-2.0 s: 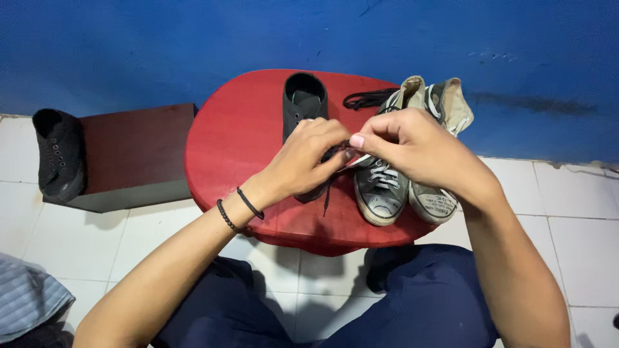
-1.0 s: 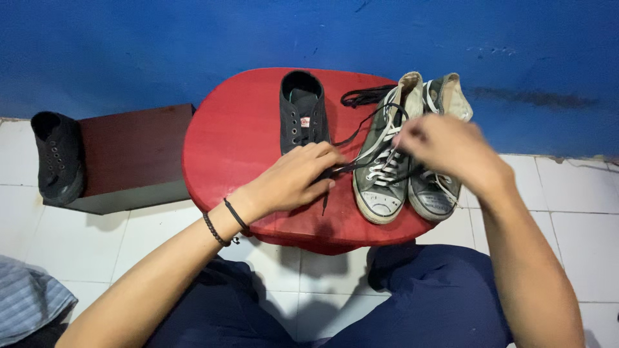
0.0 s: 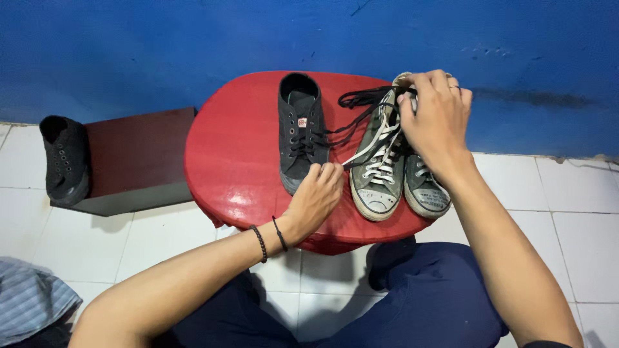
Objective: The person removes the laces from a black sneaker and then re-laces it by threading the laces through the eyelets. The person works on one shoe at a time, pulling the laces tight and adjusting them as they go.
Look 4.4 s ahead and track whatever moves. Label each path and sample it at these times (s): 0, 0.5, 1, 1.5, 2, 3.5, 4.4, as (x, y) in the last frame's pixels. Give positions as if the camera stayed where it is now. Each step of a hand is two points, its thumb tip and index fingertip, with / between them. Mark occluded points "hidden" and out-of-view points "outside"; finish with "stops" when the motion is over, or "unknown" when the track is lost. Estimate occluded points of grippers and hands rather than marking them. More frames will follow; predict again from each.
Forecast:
black shoelace: (334, 143) (334, 144) (336, 147) (331, 164) (330, 152) (307, 139) (301, 137)
green high-top sneaker with white laces: (426, 159) (435, 144) stops
left hand: (329, 192)/(329, 174) (330, 186)/(335, 177) (336, 178)/(340, 173) (327, 170)/(330, 158) (304, 158)/(306, 152) (296, 128)/(304, 117) (282, 123)/(289, 117)
right hand: (402, 97)/(406, 82) (345, 160)/(345, 154) (349, 164)/(343, 157) (340, 164)/(340, 163) (357, 152)/(359, 154) (314, 125)/(319, 128) (305, 128)/(309, 126)

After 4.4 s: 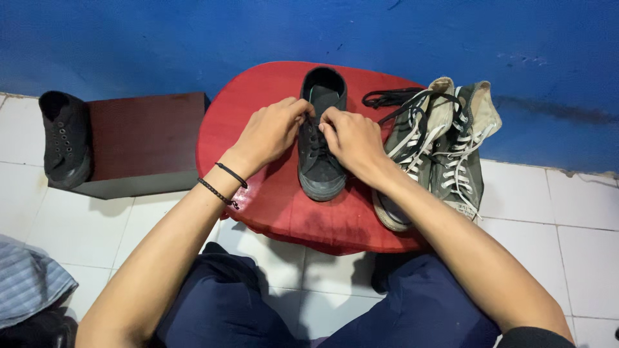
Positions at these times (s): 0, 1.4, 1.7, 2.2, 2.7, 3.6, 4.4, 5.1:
black shoelace: (317, 133) (315, 135) (315, 137) (293, 122) (280, 117) (302, 131) (290, 118) (275, 117)
left hand: (300, 118)/(307, 112) (308, 129)/(302, 126) (299, 125)/(293, 124) (250, 104)/(246, 107) (218, 95)/(214, 102) (282, 124)/(278, 117) (258, 99)/(252, 108) (213, 96)/(212, 109)
right hand: (323, 124)/(326, 123) (319, 127)/(318, 123) (322, 130)/(322, 122) (340, 125)/(341, 118) (339, 132)/(348, 132) (336, 135)/(346, 136) (340, 131)/(348, 134) (340, 129)/(344, 131)

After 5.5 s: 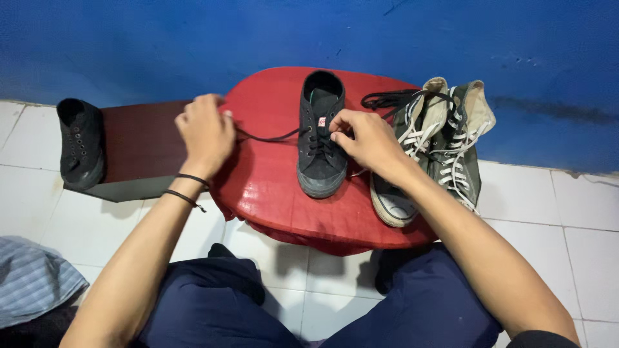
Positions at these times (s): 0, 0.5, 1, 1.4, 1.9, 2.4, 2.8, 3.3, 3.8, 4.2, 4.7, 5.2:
black shoelace: (280, 139) (313, 140) (301, 128) (298, 125) (292, 122) (284, 122) (295, 132) (311, 137) stops
left hand: (228, 111)/(221, 101) (308, 128)/(299, 134) (288, 116)/(283, 125) (280, 113)/(274, 122) (266, 108)/(263, 119) (242, 106)/(240, 117) (261, 115)/(257, 102) (303, 136)/(302, 125) (302, 131)/(300, 131) (302, 127)/(299, 128) (300, 129)/(297, 129) (300, 132)/(297, 135)
right hand: (333, 137)/(334, 128) (330, 148)/(335, 144) (333, 140)/(335, 133) (329, 138)/(333, 128) (330, 139)/(336, 128) (336, 140)/(337, 132) (330, 143)/(333, 135) (333, 139)/(335, 139) (335, 140)/(339, 138) (318, 138)/(319, 129) (319, 136)/(323, 131) (339, 140)/(341, 131)

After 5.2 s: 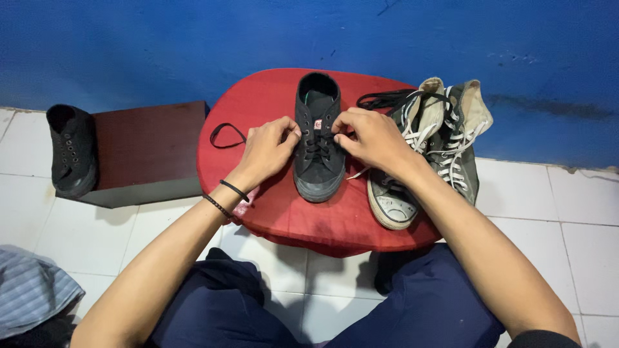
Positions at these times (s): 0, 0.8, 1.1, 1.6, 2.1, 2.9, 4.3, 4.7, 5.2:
black shoelace: (311, 140) (310, 141) (314, 140) (311, 141) (309, 144) (306, 141) (305, 138) (307, 137) (294, 137)
left hand: (297, 132)/(294, 135) (296, 133)/(295, 124) (301, 139)/(307, 128) (299, 131)/(296, 130) (299, 128)/(293, 141) (292, 126)/(292, 136) (296, 128)/(290, 125) (296, 108)/(294, 107) (298, 97)/(296, 89)
right hand: (337, 140)/(339, 131) (323, 143)/(322, 131) (329, 137)/(322, 128) (323, 130)/(326, 134) (320, 129)/(328, 132) (314, 135)/(317, 132) (331, 123)/(325, 116) (332, 124)/(325, 117) (328, 130)/(322, 114)

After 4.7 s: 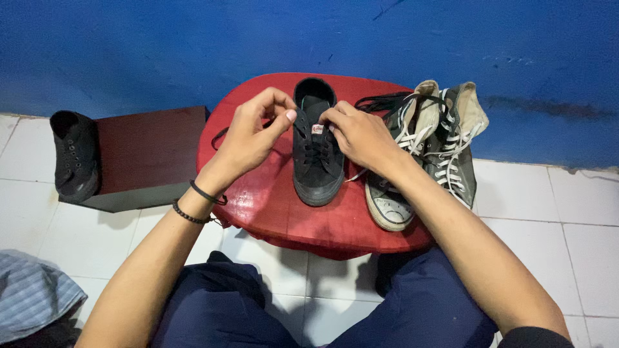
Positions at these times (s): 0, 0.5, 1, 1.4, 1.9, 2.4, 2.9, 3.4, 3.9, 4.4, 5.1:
black shoelace: (305, 141) (290, 141) (298, 122) (287, 112) (290, 112) (304, 145) (323, 153) (317, 145) (322, 143) (324, 143) (327, 144)
left hand: (294, 112)/(292, 112) (294, 102)/(293, 95) (291, 96)/(296, 69) (287, 94)/(283, 48) (269, 97)/(257, 57) (281, 143)/(279, 121) (330, 155)/(336, 156) (311, 127)/(309, 130) (318, 130)/(313, 126) (321, 132)/(319, 131) (324, 135)/(323, 135)
right hand: (330, 128)/(323, 121) (326, 134)/(321, 118) (329, 131)/(322, 122) (333, 131)/(326, 124) (314, 159)/(304, 164) (328, 156)/(335, 164) (327, 167)/(328, 171) (343, 125)/(335, 109) (333, 129)/(331, 114) (336, 130)/(334, 115) (335, 138)/(339, 128)

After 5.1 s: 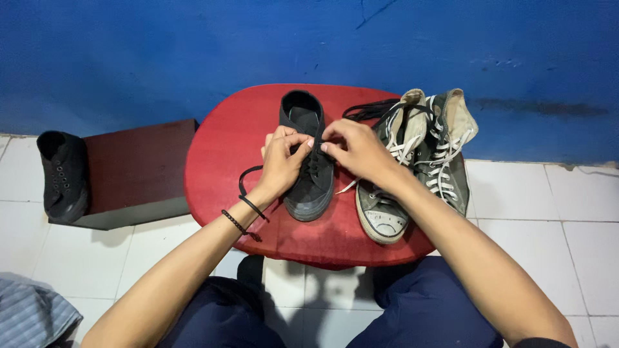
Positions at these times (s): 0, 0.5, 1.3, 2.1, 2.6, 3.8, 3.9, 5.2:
black shoelace: (317, 152) (319, 149) (336, 134) (335, 149) (318, 149) (330, 133) stops
left hand: (313, 143)/(313, 143) (312, 143)/(310, 140) (309, 146)/(307, 142) (307, 145)/(303, 142) (304, 144)/(301, 142) (299, 147)/(299, 147) (301, 146)/(299, 143) (296, 153)/(297, 142)
right hand: (324, 146)/(328, 135) (328, 141)/(334, 139) (402, 91)/(405, 93) (363, 124)/(367, 102) (328, 141)/(334, 140) (376, 102)/(381, 109) (383, 101)/(387, 108) (400, 89)/(406, 95)

